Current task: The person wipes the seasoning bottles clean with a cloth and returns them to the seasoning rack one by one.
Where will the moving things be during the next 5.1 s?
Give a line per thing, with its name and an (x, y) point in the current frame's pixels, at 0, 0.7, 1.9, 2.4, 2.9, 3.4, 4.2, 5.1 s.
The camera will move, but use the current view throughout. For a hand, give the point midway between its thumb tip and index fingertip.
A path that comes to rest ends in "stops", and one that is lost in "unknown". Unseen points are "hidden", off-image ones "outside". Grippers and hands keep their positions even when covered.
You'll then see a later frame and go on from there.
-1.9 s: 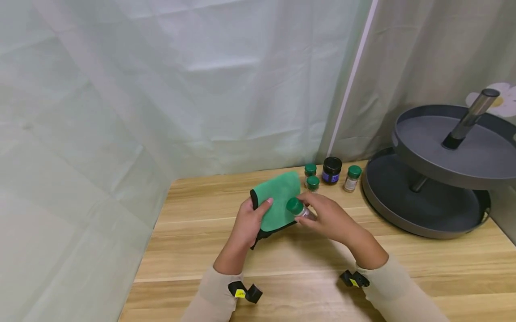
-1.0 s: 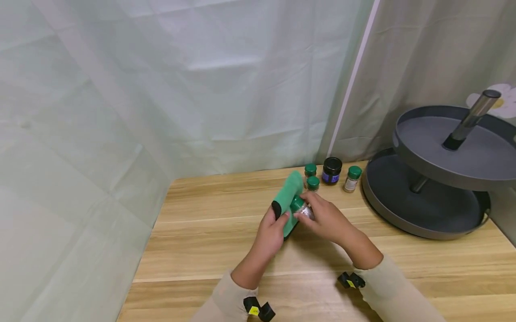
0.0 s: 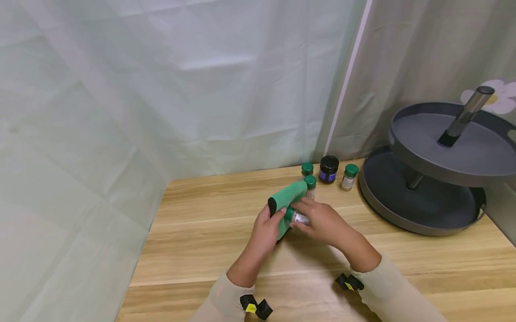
green-capped seasoning bottle with blue and white label: (298, 217) (296, 214) (298, 220) (297, 216) (301, 208) (300, 215) (297, 207) (302, 203)
left hand: (277, 204) (271, 196) (279, 205) (274, 200) (278, 202) (277, 202) (268, 199) (280, 203)
right hand: (282, 216) (279, 213) (281, 219) (279, 216) (285, 206) (284, 216) (281, 207) (289, 194)

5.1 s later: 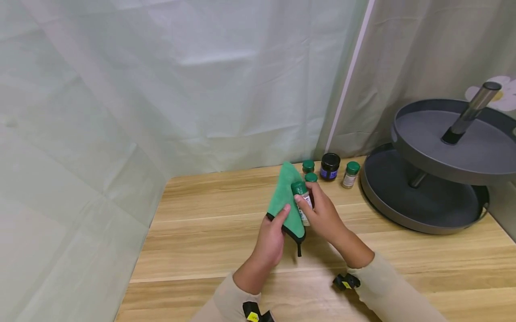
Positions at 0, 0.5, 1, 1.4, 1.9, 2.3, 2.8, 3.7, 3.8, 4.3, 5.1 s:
green cloth with black trim: (285, 199) (282, 202) (271, 189) (274, 196) (275, 199) (270, 188) (271, 196) (270, 188) (268, 187) (274, 198) (268, 188)
green-capped seasoning bottle with blue and white label: (303, 201) (298, 203) (284, 213) (290, 204) (290, 204) (280, 213) (287, 205) (282, 208) (281, 208) (289, 201) (281, 207)
left hand: (281, 201) (283, 201) (262, 192) (269, 196) (272, 198) (260, 192) (267, 194) (262, 193) (260, 192) (271, 196) (260, 191)
right hand: (290, 192) (284, 194) (273, 202) (281, 194) (281, 196) (272, 204) (279, 196) (274, 203) (272, 203) (280, 196) (272, 204)

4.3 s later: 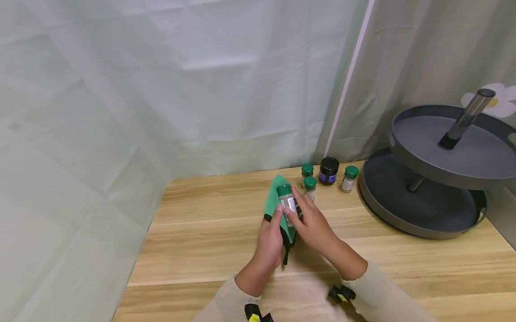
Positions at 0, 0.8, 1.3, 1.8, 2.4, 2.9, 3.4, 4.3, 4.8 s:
green cloth with black trim: (273, 200) (267, 191) (268, 197) (271, 199) (265, 191) (273, 198) (267, 196) (273, 198) (266, 192)
green-capped seasoning bottle with blue and white label: (288, 204) (280, 210) (283, 205) (286, 204) (278, 211) (287, 200) (282, 207) (286, 198) (280, 208)
left hand: (271, 199) (259, 194) (265, 196) (268, 197) (257, 192) (270, 198) (263, 195) (268, 197) (260, 194)
right hand: (280, 198) (271, 206) (276, 200) (277, 200) (271, 207) (280, 196) (273, 204) (279, 195) (271, 206)

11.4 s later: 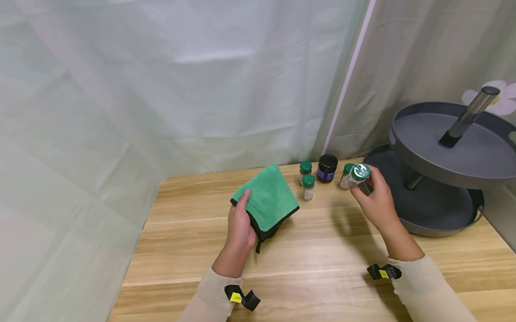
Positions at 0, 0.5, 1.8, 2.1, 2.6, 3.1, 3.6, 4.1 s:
green-capped seasoning bottle with blue and white label: (357, 175) (379, 178) (391, 191) (391, 190) (386, 186) (382, 183) (384, 178) (384, 178)
right hand: (347, 175) (369, 177) (385, 191) (385, 191) (380, 186) (385, 176) (354, 177) (319, 186)

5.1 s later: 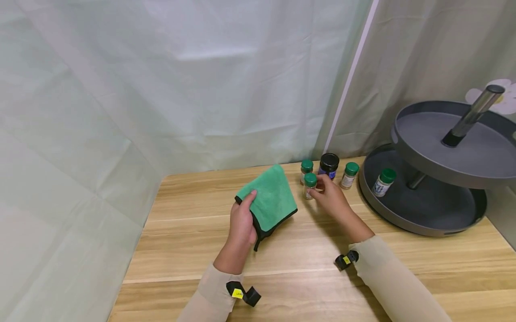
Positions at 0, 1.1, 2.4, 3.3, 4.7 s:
green cloth with black trim: (268, 199) (272, 199) (279, 195) (280, 201) (278, 200)
green-capped seasoning bottle with brown and white label: (310, 186) (296, 199) (293, 210) (298, 200) (295, 208)
left hand: (249, 188) (256, 189) (269, 196) stops
right hand: (302, 184) (284, 198) (279, 210) (283, 196) (279, 206)

